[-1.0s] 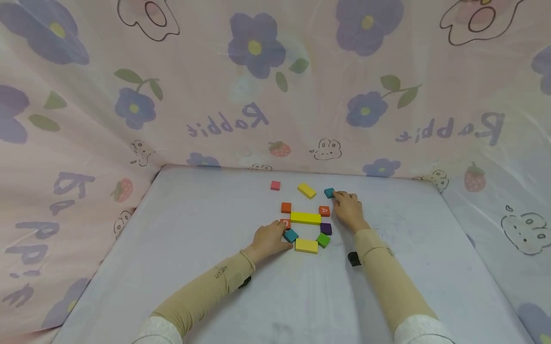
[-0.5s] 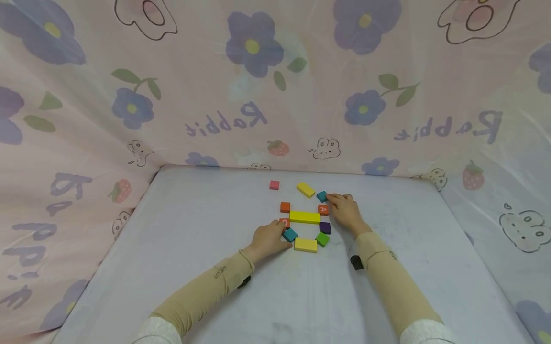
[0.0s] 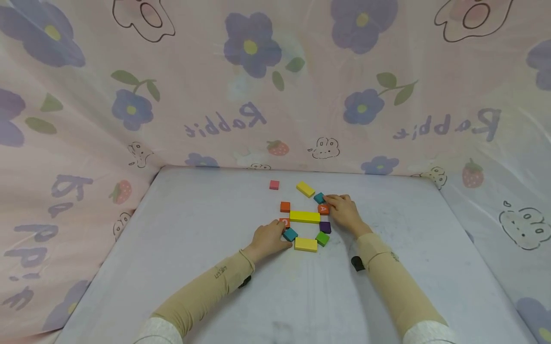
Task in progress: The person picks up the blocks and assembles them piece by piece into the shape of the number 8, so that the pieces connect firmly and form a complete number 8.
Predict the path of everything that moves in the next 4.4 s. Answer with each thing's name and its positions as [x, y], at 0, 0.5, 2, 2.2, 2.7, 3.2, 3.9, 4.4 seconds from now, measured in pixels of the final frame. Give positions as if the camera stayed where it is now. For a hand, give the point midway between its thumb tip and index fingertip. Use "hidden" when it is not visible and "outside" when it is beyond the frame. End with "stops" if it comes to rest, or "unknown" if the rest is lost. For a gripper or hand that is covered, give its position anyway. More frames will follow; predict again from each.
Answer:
pink square block: [275, 184] [275, 184] [275, 184] [274, 185] [279, 186] [288, 191] [292, 195] [292, 196]
left hand: [290, 243] [290, 242] [281, 193] [282, 191] [283, 192] [287, 195] [292, 200] [292, 200]

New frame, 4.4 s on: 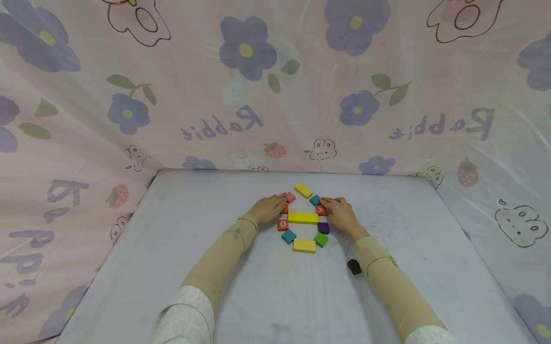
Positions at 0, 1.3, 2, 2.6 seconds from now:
right hand: [328, 205] [327, 200] [305, 195] [305, 195]

